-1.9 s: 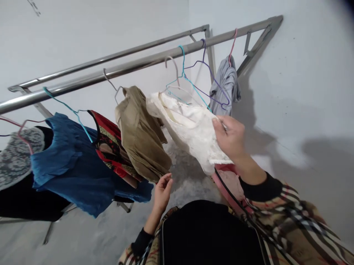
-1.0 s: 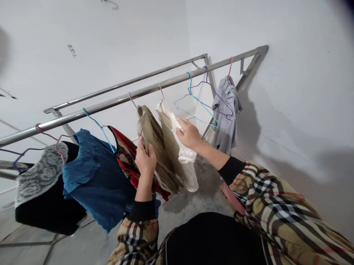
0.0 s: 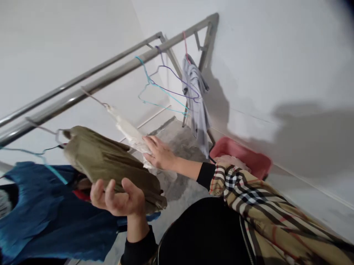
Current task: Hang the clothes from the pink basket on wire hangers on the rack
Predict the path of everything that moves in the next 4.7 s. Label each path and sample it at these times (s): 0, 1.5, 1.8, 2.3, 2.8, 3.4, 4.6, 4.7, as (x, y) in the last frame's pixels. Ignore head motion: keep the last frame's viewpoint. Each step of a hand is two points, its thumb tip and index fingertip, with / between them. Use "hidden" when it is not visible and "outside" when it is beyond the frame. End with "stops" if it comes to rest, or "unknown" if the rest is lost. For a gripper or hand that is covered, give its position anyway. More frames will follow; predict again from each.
small white ruffled top: hidden (230, 155) (230, 148) (221, 147) (214, 159) (215, 147) (217, 149) (217, 150)
left hand: (127, 178)/(115, 179) (208, 184)/(206, 187) (219, 170)/(214, 173) (219, 152)/(216, 155) (214, 160)/(210, 158) (195, 155)/(194, 154) (209, 144)/(206, 140) (205, 145)/(204, 142)
right hand: (145, 155)/(142, 140) (219, 157)/(219, 159) (227, 153)/(224, 155) (231, 159)/(226, 163) (220, 146)/(212, 145) (215, 129)/(207, 130) (208, 132)/(200, 131) (208, 133)/(200, 133)

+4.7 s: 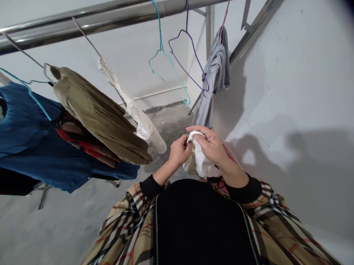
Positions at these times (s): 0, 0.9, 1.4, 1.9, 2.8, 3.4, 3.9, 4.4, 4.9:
small white ruffled top: (198, 153) (157, 150) (150, 158) (176, 160) (173, 165) (187, 157) (177, 165) (153, 173) (160, 169)
turquoise wire hanger: (167, 68) (167, 68) (167, 68) (167, 68) (167, 68) (167, 68) (167, 68) (166, 67) (177, 117)
left hand: (190, 143)/(191, 140) (139, 133)/(143, 124) (140, 137)/(144, 128) (136, 139)/(140, 133) (170, 151)/(169, 144) (164, 155)/(165, 152) (155, 149)/(155, 150) (158, 157)/(156, 159) (151, 152)/(154, 152)
right hand: (194, 135)/(186, 130) (207, 146)/(200, 145) (159, 170)/(157, 162) (196, 156)/(196, 157) (168, 151)/(166, 150) (188, 142)/(188, 146) (190, 155)/(191, 156) (171, 85)/(175, 82) (193, 150)/(192, 148)

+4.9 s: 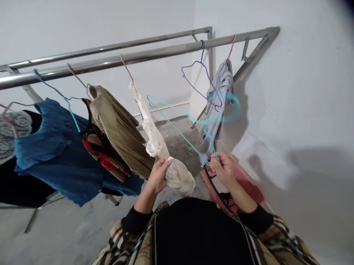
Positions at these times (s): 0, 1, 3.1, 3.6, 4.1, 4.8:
small white ruffled top: (180, 178) (180, 170) (189, 180) (188, 174) (191, 177) (193, 172)
turquoise wire hanger: (194, 129) (231, 179) (208, 171) (186, 164) (189, 166) (185, 162)
left hand: (173, 160)/(173, 161) (173, 157)/(174, 154) (182, 174)/(187, 168) (166, 170)/(169, 166) (169, 172)/(171, 169) (168, 168)/(170, 167)
right hand: (213, 158)/(211, 157) (235, 186)/(225, 181) (194, 175)/(195, 177) (215, 168)/(212, 168) (216, 174)/(211, 167) (224, 169)/(218, 171)

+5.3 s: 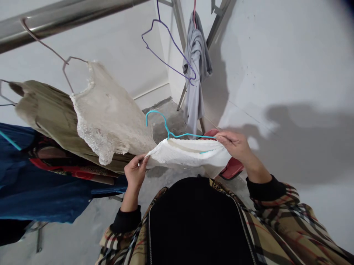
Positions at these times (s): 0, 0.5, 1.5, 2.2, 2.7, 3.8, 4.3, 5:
small white ruffled top: (187, 155) (189, 153) (185, 157) (187, 151) (163, 99) (145, 107) stops
turquoise wire hanger: (174, 138) (178, 140) (192, 147) (174, 121) (132, 35) hidden hidden hidden
left hand: (148, 157)/(148, 155) (153, 159)/(154, 154) (163, 154)/(165, 150) (150, 153)/(147, 145) (158, 166)/(159, 161) (195, 159)/(196, 159) (192, 167)/(189, 170) (198, 163)/(195, 167)
right hand: (215, 138)/(211, 141) (220, 136)/(214, 136) (202, 146)/(197, 145) (223, 134)/(217, 133) (176, 75)/(173, 76) unknown

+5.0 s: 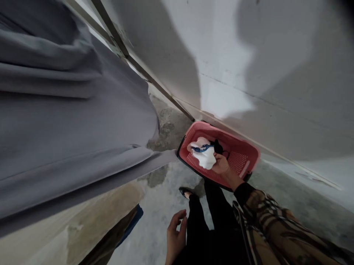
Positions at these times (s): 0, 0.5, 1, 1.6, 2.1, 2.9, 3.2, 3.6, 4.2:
white top with blue trim: (204, 153) (177, 211) (144, 241) outside (143, 238) outside outside outside outside
left hand: (186, 216)/(185, 211) (154, 217)/(174, 207) outside outside outside outside outside outside outside
right hand: (212, 154)/(205, 156) (197, 264)/(194, 264) outside unknown

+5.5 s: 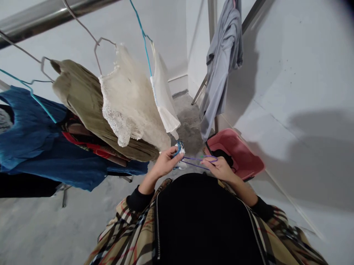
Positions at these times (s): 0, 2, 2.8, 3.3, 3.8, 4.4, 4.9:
white top with blue trim: (179, 153) (193, 156) (189, 154) (214, 162) (254, 135) (188, 75) (186, 84)
purple wire hanger: (198, 162) (187, 149) (175, 148) (192, 146) (244, 84) (179, 5) (177, 14)
left hand: (183, 154)/(182, 156) (163, 159)/(164, 155) (161, 156)/(161, 154) (169, 156)/(172, 150) (166, 163)/(167, 156) (164, 168)/(166, 162) (166, 166)/(168, 160)
right hand: (204, 162)/(200, 166) (227, 139)/(221, 141) (220, 155)/(218, 155) (254, 163)/(248, 162) (303, 140)/(297, 132) (203, 36)/(200, 53) (215, 58)/(228, 35)

